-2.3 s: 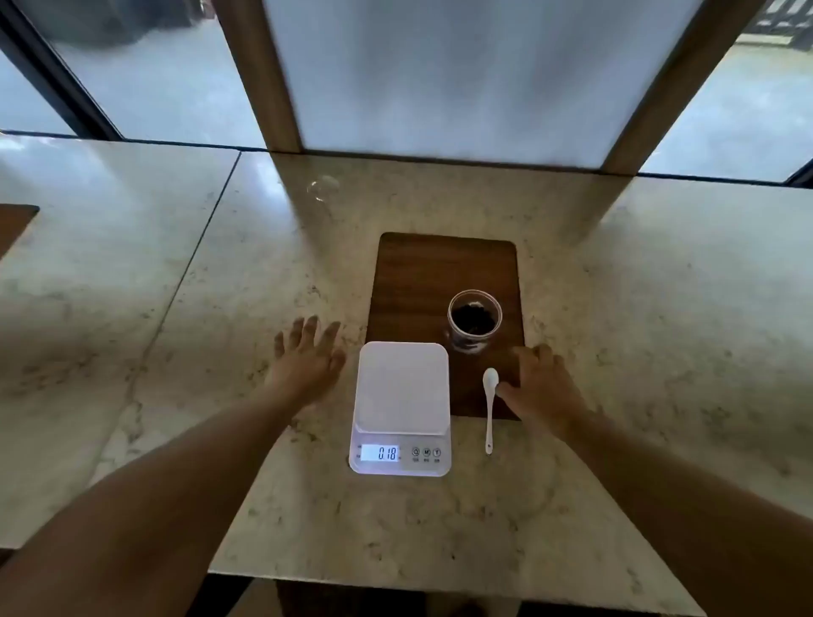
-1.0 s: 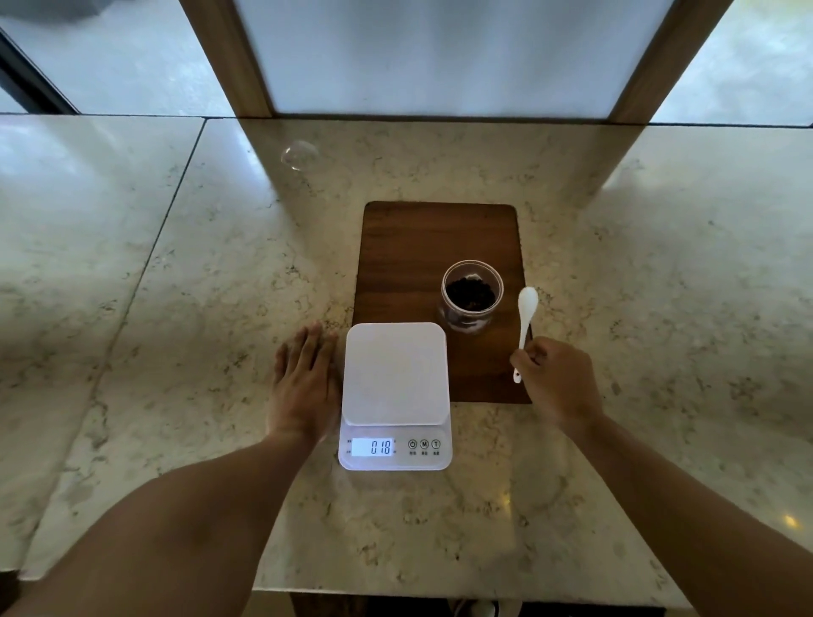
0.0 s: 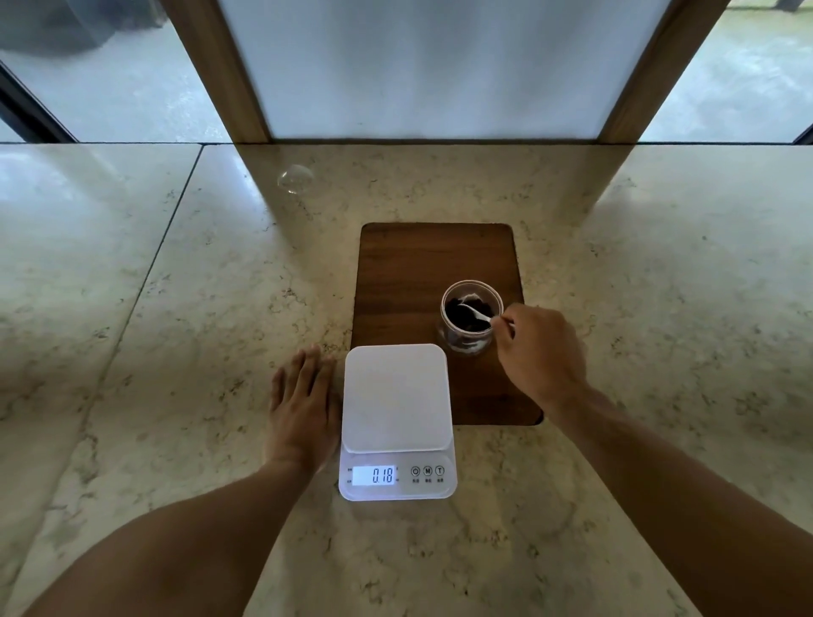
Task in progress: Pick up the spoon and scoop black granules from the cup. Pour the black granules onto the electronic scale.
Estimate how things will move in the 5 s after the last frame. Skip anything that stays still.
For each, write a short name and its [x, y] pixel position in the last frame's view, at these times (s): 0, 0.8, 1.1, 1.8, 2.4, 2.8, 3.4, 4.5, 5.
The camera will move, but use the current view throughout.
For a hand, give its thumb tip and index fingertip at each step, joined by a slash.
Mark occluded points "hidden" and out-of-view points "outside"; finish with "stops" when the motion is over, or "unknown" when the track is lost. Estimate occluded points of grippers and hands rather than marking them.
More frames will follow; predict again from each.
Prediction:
white plastic spoon: [484, 317] [483, 318] [482, 322] [484, 319] [487, 317] [491, 319] [477, 322] [431, 393] [429, 393]
spoonful of black granules: hidden hidden hidden [459, 307] [462, 306] [466, 307] [449, 309] [404, 388] [401, 402]
right hand: [497, 314]/[506, 328] [499, 309]/[504, 331] [498, 311]/[501, 338] [506, 315]/[502, 339] [512, 315]/[506, 337] [518, 316]/[511, 340] [504, 317]/[499, 343] [455, 384]/[455, 407] [456, 387]/[456, 404]

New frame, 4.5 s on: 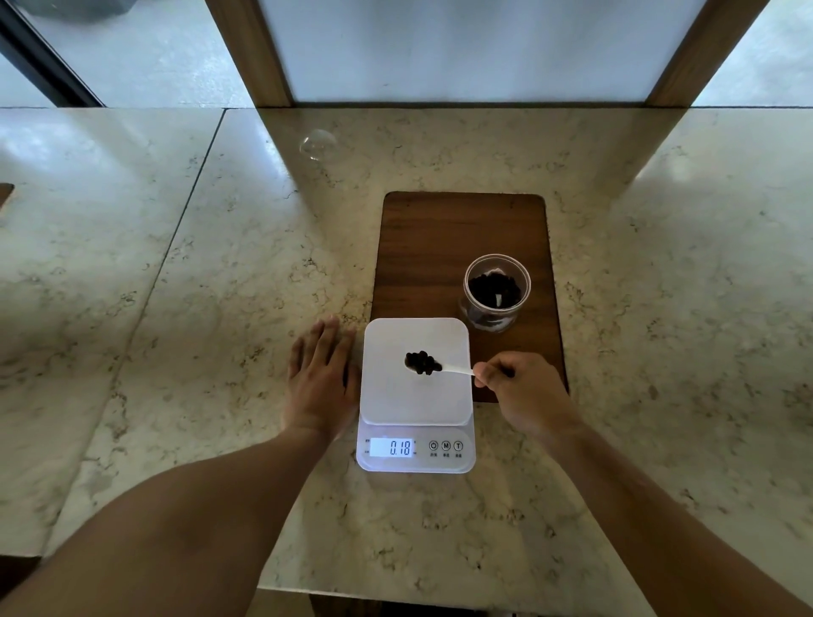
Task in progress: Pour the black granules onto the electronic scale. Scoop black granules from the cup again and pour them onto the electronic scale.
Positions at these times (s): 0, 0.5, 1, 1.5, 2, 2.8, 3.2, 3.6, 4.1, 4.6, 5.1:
white plastic spoon: [451, 369] [450, 368] [449, 348] [524, 286] [507, 290] [508, 285] [507, 293] [508, 299] [509, 296] [511, 294] [519, 292]
spoonful of black granules: [423, 363] [420, 377] stops
right hand: [477, 361]/[476, 384] [477, 364]/[477, 381] [482, 348]/[488, 362] [550, 286]/[553, 306] [521, 286]/[530, 299] [520, 279]/[530, 292] [522, 280]/[532, 296] [531, 285]/[533, 308] [535, 284]/[533, 313] [537, 285]/[532, 310] [548, 284]/[540, 310]

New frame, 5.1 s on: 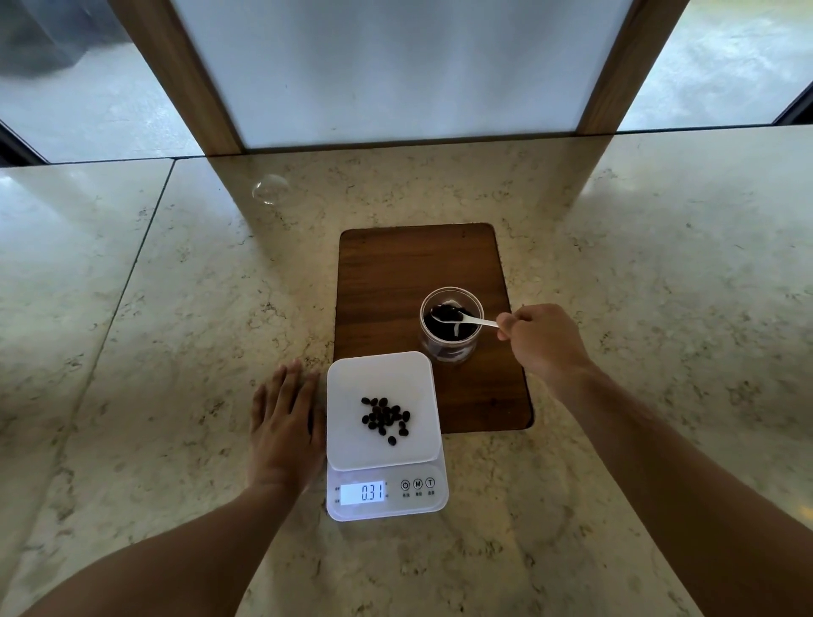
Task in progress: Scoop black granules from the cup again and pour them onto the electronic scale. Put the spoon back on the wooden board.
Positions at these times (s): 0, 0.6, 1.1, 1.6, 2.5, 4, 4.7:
white plastic spoon: [474, 321] [453, 325] [426, 380] [423, 389] [416, 379] [478, 410] [474, 410]
spoonful of black granules: [446, 313] [424, 316] [399, 373] [395, 384] [386, 392] stops
right hand: [500, 311]/[495, 337] [485, 313]/[481, 344] [455, 369]/[456, 397] [451, 380]/[451, 402] [449, 377]/[450, 389] [482, 434]/[489, 437] [472, 438]/[483, 445]

